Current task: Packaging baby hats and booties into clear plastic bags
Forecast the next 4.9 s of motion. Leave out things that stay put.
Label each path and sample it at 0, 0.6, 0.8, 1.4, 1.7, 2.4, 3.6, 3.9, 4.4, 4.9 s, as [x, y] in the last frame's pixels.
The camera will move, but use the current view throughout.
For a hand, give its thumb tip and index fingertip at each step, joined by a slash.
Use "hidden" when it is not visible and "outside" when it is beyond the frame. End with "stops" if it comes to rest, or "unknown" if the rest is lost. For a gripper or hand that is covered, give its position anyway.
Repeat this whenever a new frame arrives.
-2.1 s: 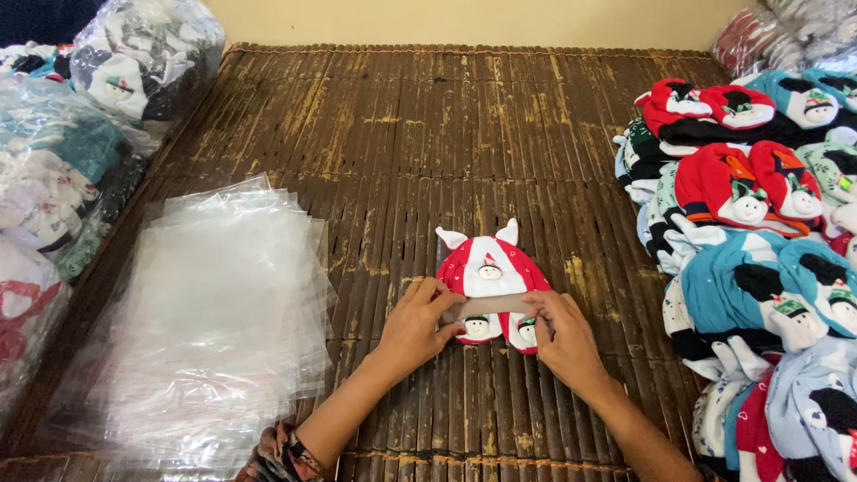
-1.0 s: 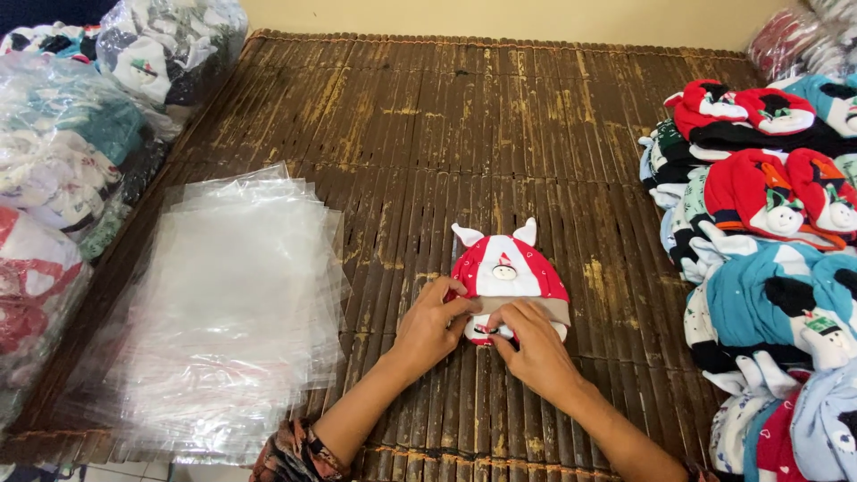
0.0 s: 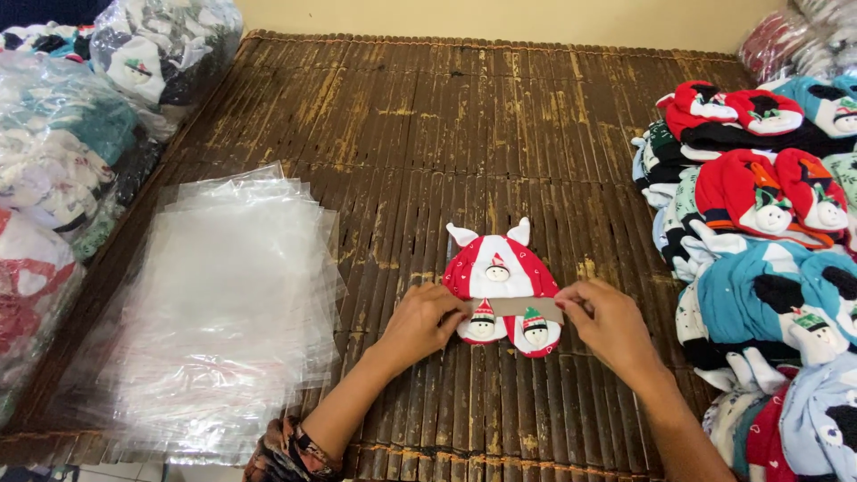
red and white baby hat with booties: [499, 289] [497, 287] [498, 289] [499, 293] [496, 292] [498, 292] [500, 293] [498, 291] [520, 314] [567, 347]
clear plastic bag: [234, 297] [234, 297] [234, 297] [234, 297] [234, 297] [229, 295] [462, 266] [438, 233] [428, 245] [436, 264]
left hand: [460, 318]/[463, 315] [471, 304]/[470, 299] [473, 313]/[473, 306] [464, 313]/[470, 293] [406, 303]/[410, 286] [258, 262]/[255, 264] [459, 321]/[468, 318] [441, 275]/[446, 266] [440, 278]/[445, 278] [474, 296]/[483, 296]
right hand: [567, 309]/[562, 302] [538, 318]/[543, 315] [537, 320]/[541, 317] [549, 317]/[553, 306] [561, 312]/[556, 298] [566, 309]/[562, 305] [564, 279]/[563, 283] [525, 298]/[547, 303] [542, 313]/[552, 287] [607, 354]/[605, 306]

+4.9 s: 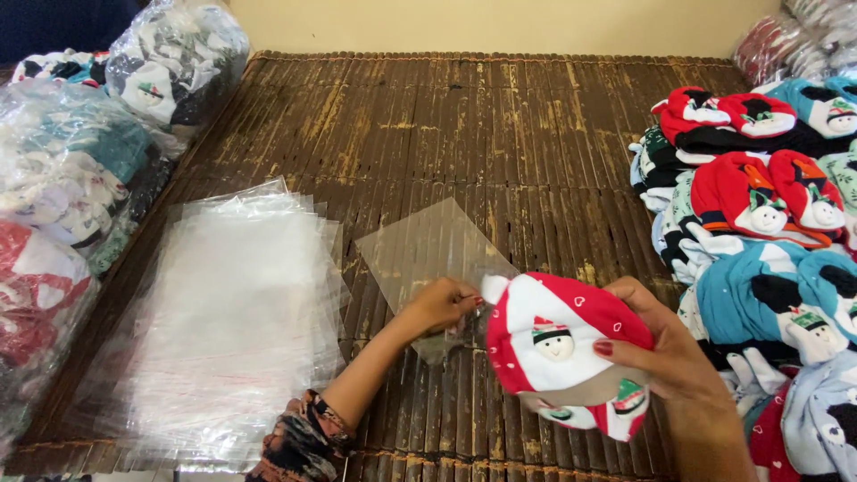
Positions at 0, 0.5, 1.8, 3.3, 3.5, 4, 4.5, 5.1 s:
red and white baby hat with booties: [565, 351] [509, 343] [527, 351] [512, 347] [509, 343] [496, 319] [489, 312] [481, 301]
clear plastic bag: [435, 272] [440, 264] [432, 242] [447, 266] [447, 265] [452, 270] [450, 255] [452, 252]
left hand: [474, 303]/[483, 303] [475, 309]/[480, 308] [498, 305]/[507, 280] [495, 341]/[496, 296] [485, 331]/[498, 306] [502, 366]/[492, 298] [468, 348]/[479, 322] [454, 352]/[461, 310]
right hand: [605, 357]/[601, 309] [528, 330]/[538, 292] [469, 349]/[475, 335] [543, 340]/[553, 322] [539, 335]/[533, 317] [534, 320]/[551, 283] [539, 321]/[530, 292] [544, 311]/[532, 287]

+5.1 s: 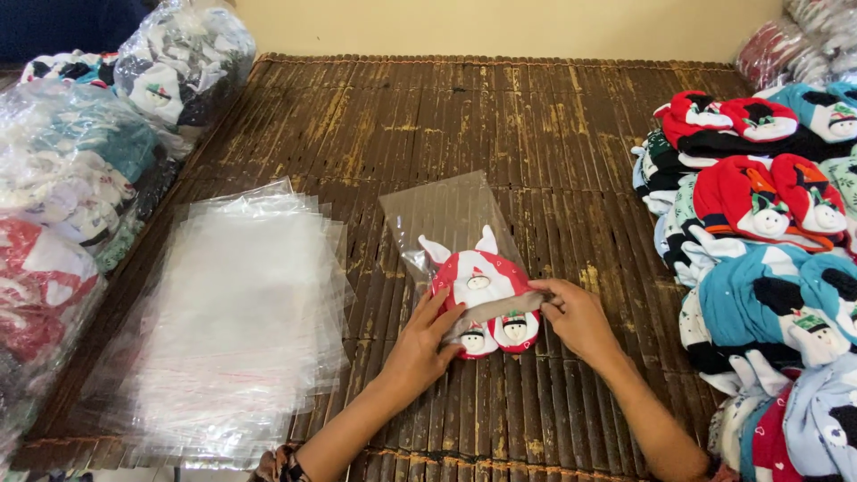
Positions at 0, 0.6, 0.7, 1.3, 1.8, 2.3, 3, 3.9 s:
red and white baby hat with booties: [483, 297] [479, 283] [480, 281] [495, 325] [496, 317] [483, 305] [480, 303] [459, 257]
clear plastic bag: [455, 248] [458, 237] [462, 239] [479, 284] [478, 279] [463, 273] [468, 277] [462, 269]
left hand: [456, 348]/[463, 305] [452, 334]/[457, 306] [449, 327]/[453, 309] [454, 361]/[455, 353] [506, 355]/[523, 316] [504, 340]/[525, 313] [511, 343]/[534, 315] [511, 330]/[531, 308]
right hand: [546, 308]/[534, 284] [537, 301]/[521, 272] [539, 297]/[527, 277] [568, 361]/[566, 339] [557, 364]/[555, 358] [487, 378]/[499, 352] [480, 385]/[487, 347] [445, 290]/[463, 249]

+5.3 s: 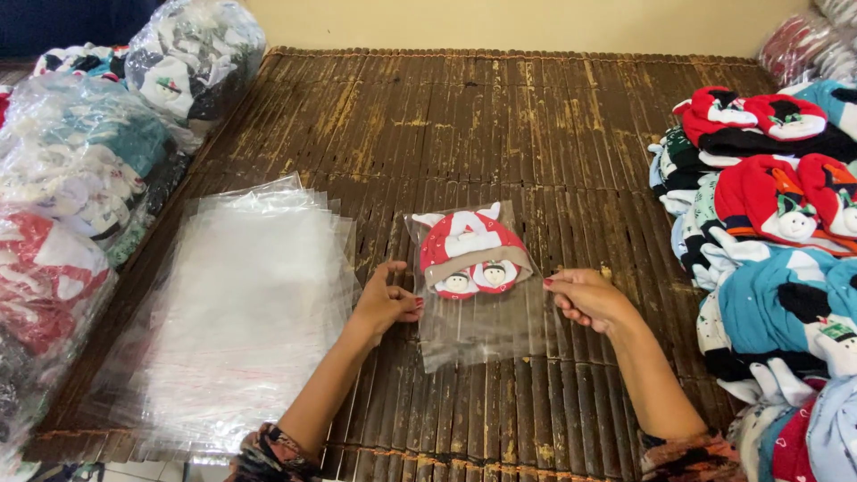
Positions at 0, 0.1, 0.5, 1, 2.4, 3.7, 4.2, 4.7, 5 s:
red and white baby hat with booties: [473, 253] [472, 254] [471, 259] [476, 244] [475, 267] [464, 185] [467, 174] stops
clear plastic bag: [478, 287] [477, 287] [477, 292] [479, 251] [477, 272] [464, 186] [466, 176] stops
light blue baby hat with black brim: [836, 439] [836, 439] [836, 439] [836, 439] [836, 439] [836, 439] [836, 439] outside [614, 285]
light blue snowman bootie: outside outside outside outside outside outside outside outside [600, 291]
light blue snowman bootie: hidden hidden hidden hidden hidden outside outside outside [624, 291]
left hand: [417, 300]/[401, 270] [417, 302]/[403, 272] [423, 319]/[420, 319] [417, 273]/[416, 276] [438, 275]/[423, 267] [429, 201]/[417, 166] [425, 224]/[413, 181] [440, 287]/[457, 248] [471, 294]/[498, 311]
right hand: [552, 283]/[548, 285] [551, 288]/[548, 291] [544, 294]/[541, 303] [554, 250]/[549, 260] [536, 300]/[547, 265] [562, 310]/[556, 299] outside/[845, 449] outside [616, 341]/[629, 305]

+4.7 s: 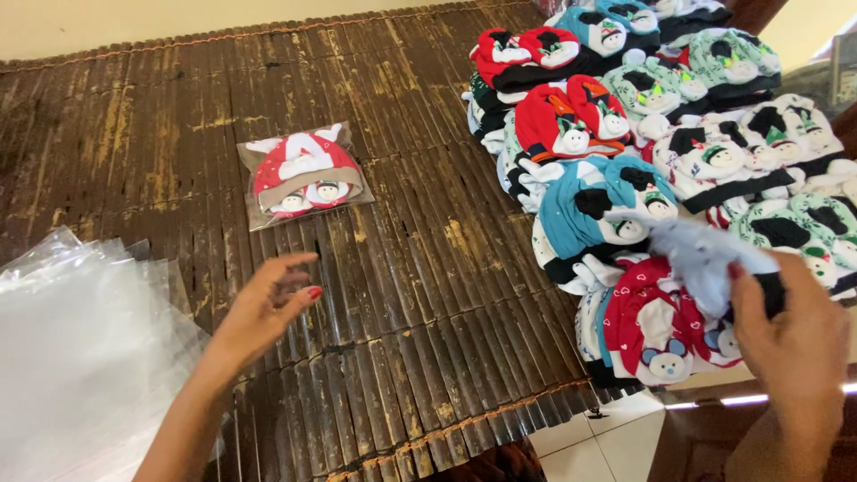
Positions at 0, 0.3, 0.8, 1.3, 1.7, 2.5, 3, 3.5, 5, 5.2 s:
light blue baby hat with black brim: [716, 265] [461, 245] [407, 321] [379, 305] [370, 305] [366, 304] [355, 287] [378, 297] [372, 287] [371, 287]
light blue snowman bootie: [696, 261] [451, 255] [395, 340] [364, 323] [365, 323] [366, 318] [352, 306] [397, 276] [368, 352] [369, 353]
light blue snowman bootie: [730, 261] [471, 248] [425, 312] [396, 300] [388, 296] [436, 276] stops
left hand: [310, 299]/[315, 254] [344, 295]/[379, 300] [383, 328]/[379, 290] [341, 319]/[318, 266] [344, 317]/[317, 269] [319, 299]/[301, 261] [340, 313]/[335, 309] [365, 337]/[358, 333] [354, 349]/[359, 321] [350, 354]/[354, 327]
right hand: [746, 275]/[756, 259] [479, 292]/[479, 258] [445, 285]/[451, 291] [406, 287]/[414, 270] [401, 335]/[380, 303] [420, 320]/[411, 283] [376, 324]/[360, 302] [412, 261]/[409, 268] [380, 348]/[389, 326] [384, 351]/[388, 342]

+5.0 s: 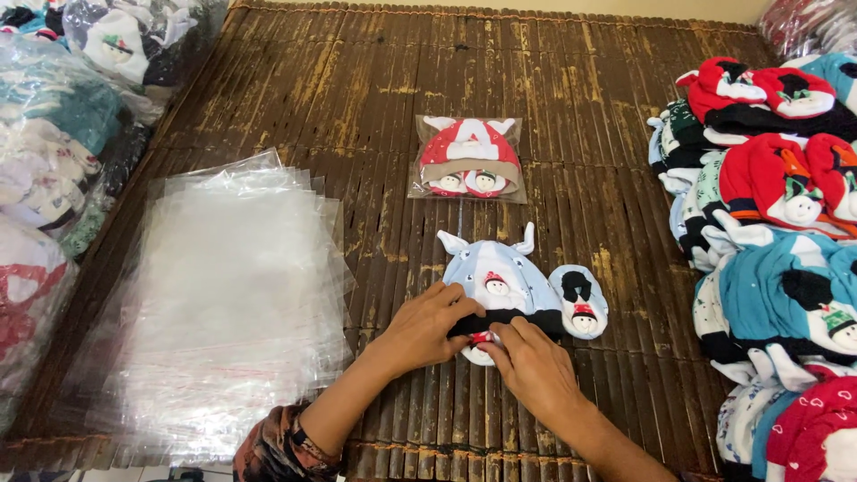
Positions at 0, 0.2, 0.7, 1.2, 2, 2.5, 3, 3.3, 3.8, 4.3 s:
light blue snowman bootie: [578, 300] [578, 300] [578, 300] [578, 300] [593, 292] [514, 343] [534, 343] [532, 354] stops
left hand: [462, 338]/[476, 313] [457, 341]/[470, 317] [457, 342]/[457, 335] [452, 348]/[455, 343] [503, 324]/[511, 319] [507, 311]/[513, 308] [514, 332]/[521, 325] [516, 337]/[516, 328] [507, 344]/[520, 316] [509, 343]/[523, 322]
right hand: [485, 347]/[498, 328] [485, 351]/[491, 342] [490, 347]/[493, 341] [508, 329]/[505, 328] [614, 290]/[606, 283] [521, 381]/[505, 353] [516, 359]/[523, 341] [561, 381]/[545, 345] [535, 352]/[548, 338] [524, 357]/[537, 345]

